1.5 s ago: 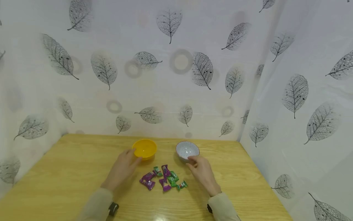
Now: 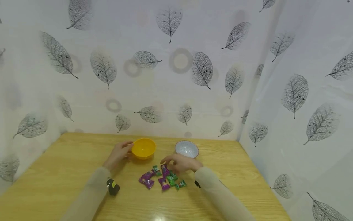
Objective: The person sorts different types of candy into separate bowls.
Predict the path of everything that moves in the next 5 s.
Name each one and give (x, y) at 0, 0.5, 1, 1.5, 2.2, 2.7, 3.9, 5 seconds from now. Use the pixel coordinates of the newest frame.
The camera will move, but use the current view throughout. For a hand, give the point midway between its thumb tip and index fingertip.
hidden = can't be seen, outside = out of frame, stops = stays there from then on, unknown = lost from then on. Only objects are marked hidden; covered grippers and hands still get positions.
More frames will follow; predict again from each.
purple wrapped candy: (165, 171) (163, 174) (161, 175) (162, 174) (157, 162) (155, 148) (144, 153) (144, 153)
right hand: (164, 166) (163, 172) (161, 174) (162, 172) (159, 162) (156, 150) (151, 146) (147, 172)

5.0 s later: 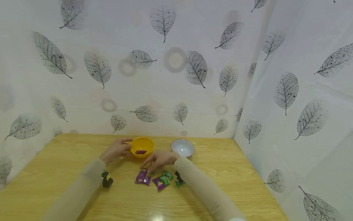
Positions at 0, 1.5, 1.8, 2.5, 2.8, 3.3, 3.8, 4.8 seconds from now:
purple wrapped candy: (142, 175) (145, 158) (147, 150) (143, 151) stops
purple wrapped candy: (145, 180) (145, 180) (145, 180) (145, 180) (145, 180) (145, 180) (143, 181) (143, 172)
right hand: (143, 171) (147, 160) (148, 151) (147, 146) (148, 147) (145, 160) (142, 180) (145, 174)

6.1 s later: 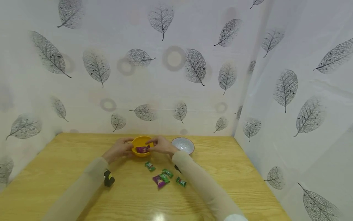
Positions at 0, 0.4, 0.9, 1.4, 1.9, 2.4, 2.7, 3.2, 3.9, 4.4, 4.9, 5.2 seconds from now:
purple wrapped candy: (159, 181) (159, 181) (159, 181) (159, 181) (159, 182) (152, 180) (151, 177) (151, 165) (151, 154) (148, 143) (146, 139) (145, 141)
right hand: (146, 148) (148, 147) (152, 158) (156, 174) (156, 181) (152, 179) (152, 177) (153, 167) (151, 156) (148, 146) (146, 142) (146, 141)

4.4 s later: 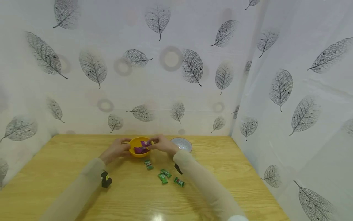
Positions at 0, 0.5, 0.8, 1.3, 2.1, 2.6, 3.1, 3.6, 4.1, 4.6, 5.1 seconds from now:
left hand: (131, 144) (131, 144) (131, 144) (131, 144) (130, 143) (130, 137) (133, 137) (141, 143) (147, 153) (149, 160) (149, 162)
right hand: (146, 147) (144, 142) (143, 142) (145, 141) (147, 145) (155, 144) (167, 142) (183, 137) (193, 139) (189, 144) (189, 145)

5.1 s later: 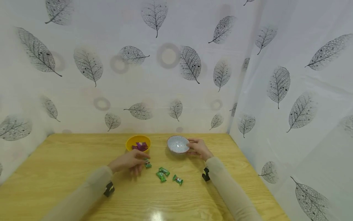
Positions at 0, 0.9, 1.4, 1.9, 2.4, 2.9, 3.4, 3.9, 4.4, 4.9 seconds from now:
green wrapped candy: (147, 164) (146, 165) (149, 163) (153, 159) (161, 154) (170, 148) (173, 146) (177, 150) stops
left hand: (148, 161) (147, 168) (151, 165) (155, 161) (163, 156) (170, 150) (174, 147) (175, 146) (169, 151) (164, 161)

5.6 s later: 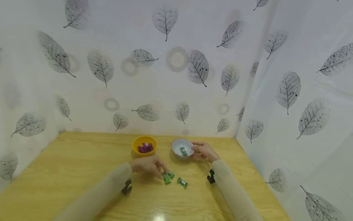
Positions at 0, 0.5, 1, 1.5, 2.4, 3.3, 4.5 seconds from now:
green wrapped candy: (167, 179) (166, 179) (164, 180) (163, 180) (166, 166) (177, 153) (181, 153)
left hand: (165, 177) (166, 179) (164, 182) (163, 182) (166, 168) (178, 155) (177, 150)

